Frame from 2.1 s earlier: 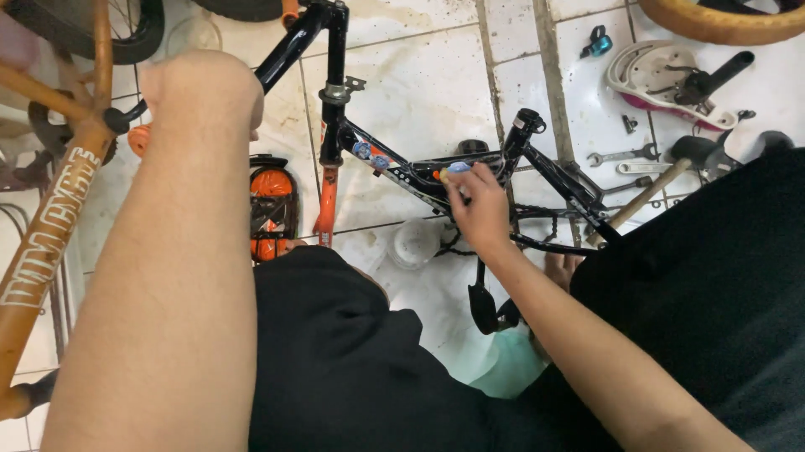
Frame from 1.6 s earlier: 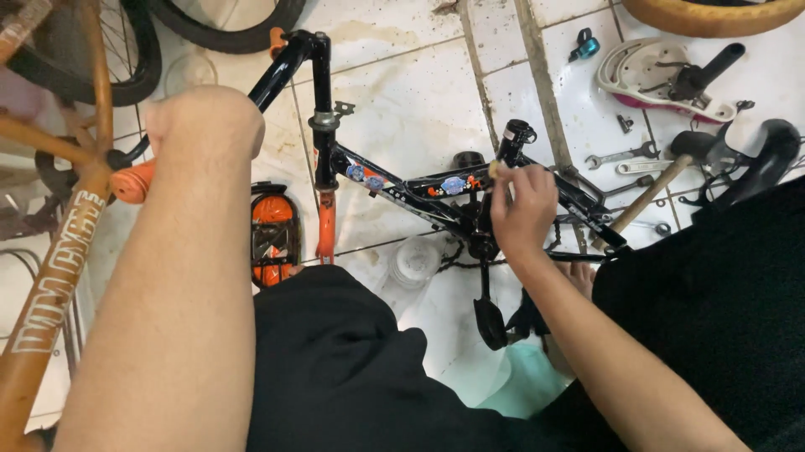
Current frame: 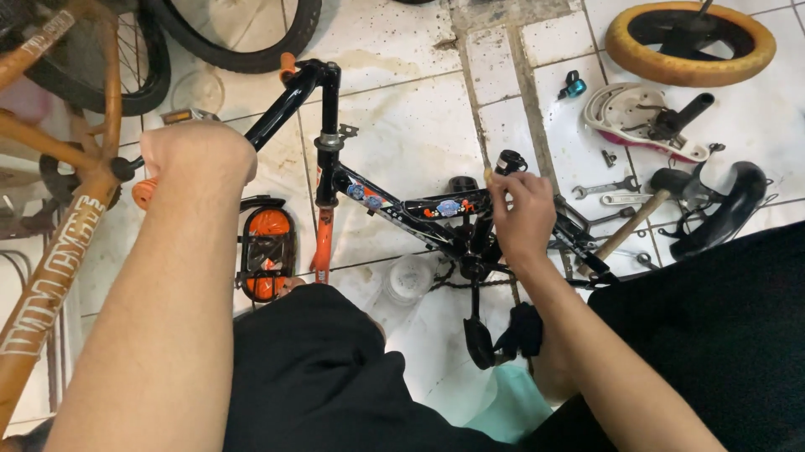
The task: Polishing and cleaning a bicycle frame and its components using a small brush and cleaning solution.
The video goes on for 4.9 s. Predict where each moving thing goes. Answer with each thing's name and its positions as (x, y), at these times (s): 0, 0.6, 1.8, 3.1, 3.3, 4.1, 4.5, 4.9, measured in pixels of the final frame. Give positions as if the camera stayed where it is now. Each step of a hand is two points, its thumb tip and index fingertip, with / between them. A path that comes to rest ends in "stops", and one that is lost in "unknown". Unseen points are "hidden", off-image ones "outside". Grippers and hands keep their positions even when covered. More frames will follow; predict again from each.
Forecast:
small yellow sponge: (489, 176) (492, 178) (500, 175) (469, 209) (502, 177) (481, 193) stops
left hand: (230, 167)/(207, 172) (236, 163)/(210, 177) (240, 180)/(215, 162) (242, 177)/(231, 163) (247, 172)/(239, 159) (240, 167)/(231, 175) (242, 169)/(231, 178) (261, 173)/(232, 174)
right hand: (494, 183)/(493, 180) (497, 187)/(496, 183) (505, 187)/(504, 185) (474, 216)/(478, 213) (503, 185)/(506, 182) (482, 202)/(487, 204) stops

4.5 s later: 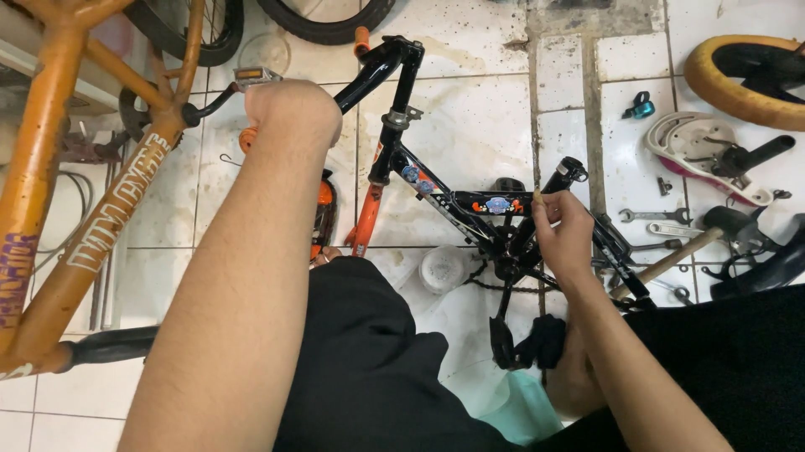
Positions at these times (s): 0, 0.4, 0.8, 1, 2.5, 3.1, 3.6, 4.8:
black bicycle frame with handlebar and orange fork: (453, 201) (455, 201) (452, 193) (472, 192) (484, 196) (477, 201) (472, 205) (466, 214)
small yellow sponge: (537, 197) (539, 198) (536, 201) (529, 238) (540, 252) (518, 246) (498, 240) (495, 244)
left hand: (312, 134)/(299, 140) (328, 140)/(300, 137) (324, 146)/(305, 128) (374, 166)/(342, 150) (374, 175)/(347, 190) (377, 179)/(339, 183) (378, 186)/(332, 182) (366, 208)/(327, 200)
right hand: (537, 205)/(540, 208) (536, 207)/(540, 209) (540, 215)/(542, 208) (538, 249)/(539, 242) (536, 258)/(544, 257) (501, 251)/(497, 245) (502, 246)/(510, 242) (496, 248)/(502, 248)

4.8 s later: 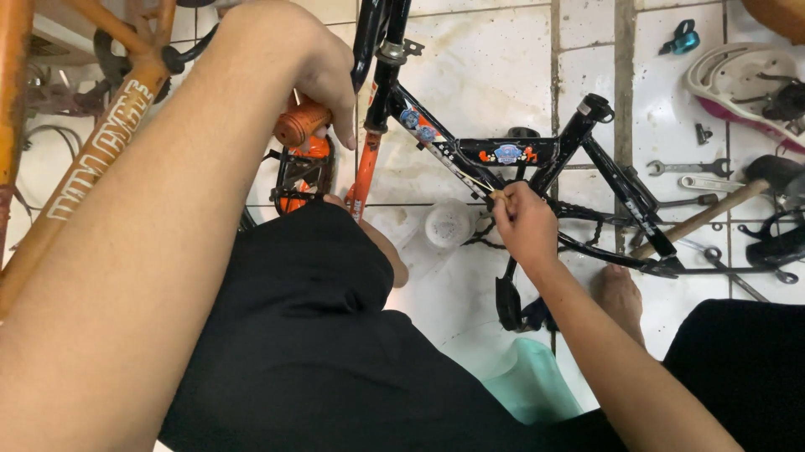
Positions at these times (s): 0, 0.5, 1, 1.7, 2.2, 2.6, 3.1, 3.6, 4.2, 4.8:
black bicycle frame with handlebar and orange fork: (457, 149) (454, 149) (457, 151) (466, 144) (472, 145) (476, 144) (478, 141) (464, 143) (446, 146) (451, 143)
small yellow sponge: (498, 196) (494, 205) (496, 200) (561, 149) hidden hidden hidden hidden hidden (665, 259)
left hand: (343, 144)/(297, 133) (318, 127)/(290, 133) (347, 120)/(311, 129) (349, 123)/(309, 131) (352, 118)/(294, 139) (352, 120)/(305, 132) (351, 119)/(312, 128) (350, 112)/(309, 124) (327, 112)/(288, 120) (331, 111)/(296, 117)
right hand: (499, 200)/(506, 200) (493, 209)/(504, 205) (496, 207)/(505, 204) (565, 161)/(570, 157) (592, 170)/(598, 160) (624, 196)/(637, 197) (670, 242)/(675, 242) (673, 253)/(697, 250) (686, 257)/(691, 270) (663, 259)/(660, 268)

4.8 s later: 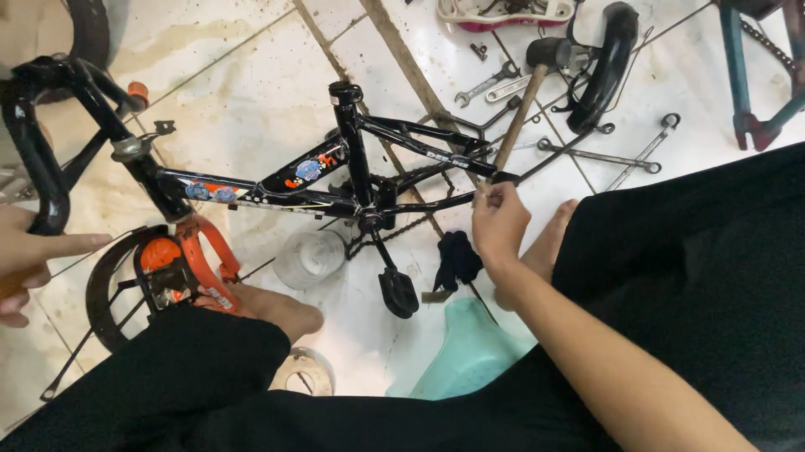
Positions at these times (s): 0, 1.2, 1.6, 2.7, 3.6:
black bicycle frame with handlebar and orange fork: (259, 190) (249, 187) (242, 190) (227, 198) (217, 207)
small yellow sponge: (484, 190) (440, 203) (427, 208) hidden (301, 237)
left hand: (99, 237)/(62, 265) (85, 230)/(34, 279) (85, 238)/(32, 270) (76, 242)/outside (74, 232)/(8, 299)
right hand: (482, 191)/(486, 198) (443, 199)/(451, 203) (430, 198)/(440, 206) (382, 227)/(389, 224) (312, 243)/(313, 239)

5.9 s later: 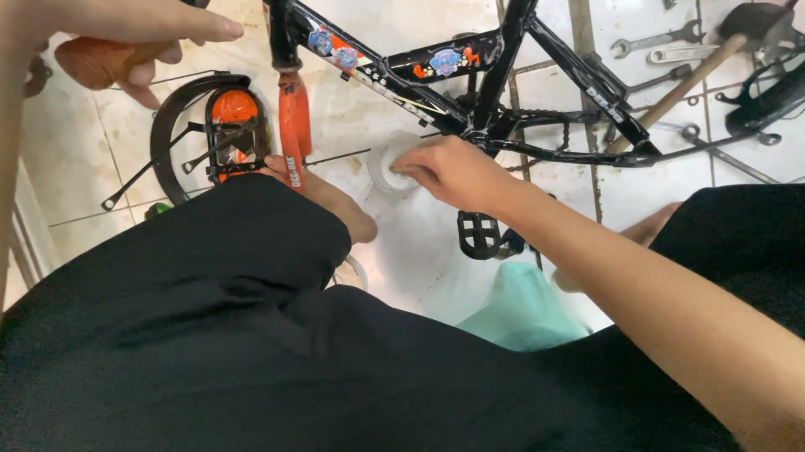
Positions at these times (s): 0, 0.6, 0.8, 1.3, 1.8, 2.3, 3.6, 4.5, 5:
small yellow sponge: (395, 168) hidden hidden hidden (407, 168) (410, 179) stops
dark navy cloth: (514, 240) (514, 240) (514, 240) (514, 240) (514, 240) (536, 232) (488, 201) (503, 180) (510, 196)
right hand: (412, 170)/(400, 168) (436, 183)/(413, 170) (444, 198)/(411, 172) (430, 178)/(422, 186) (431, 163)/(413, 155) (537, 223)/(543, 215) (480, 204)/(498, 180) (501, 177)/(509, 167) (501, 197)/(499, 188)

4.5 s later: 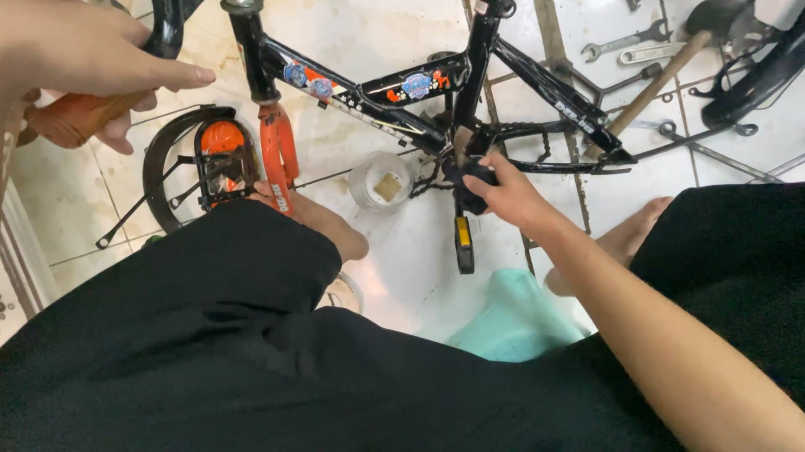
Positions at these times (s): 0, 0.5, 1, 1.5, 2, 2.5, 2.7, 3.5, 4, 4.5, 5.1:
black bicycle frame with handlebar and orange fork: (361, 92) (364, 95) (362, 101) (365, 107) (352, 101) (355, 95) (351, 90) (344, 101) (341, 108) (347, 107) (354, 104)
dark navy cloth: (473, 185) (482, 200) (453, 144) (456, 149) (458, 156) (442, 148) (438, 145) (435, 160) (435, 151) (447, 166) (448, 152)
left hand: (208, 65)/(140, 85) (204, 72)/(134, 104) (199, 76)/(135, 108) (201, 75)/(138, 122) (178, 80)/(139, 110) (188, 100)/(149, 111) (187, 93)/(144, 112) (175, 103)/(147, 118) (176, 105)/(149, 112) (180, 102)/(152, 114) (194, 104)/(155, 131)
right hand: (473, 181)/(481, 170) (475, 200)/(473, 192) (453, 167)/(448, 153) (468, 169)/(463, 139) (475, 167)/(459, 155) (452, 155)/(447, 139) (449, 174)/(447, 144) (450, 183)/(454, 176) (466, 165)/(458, 144) (467, 178)/(453, 131) (476, 169)/(462, 114)

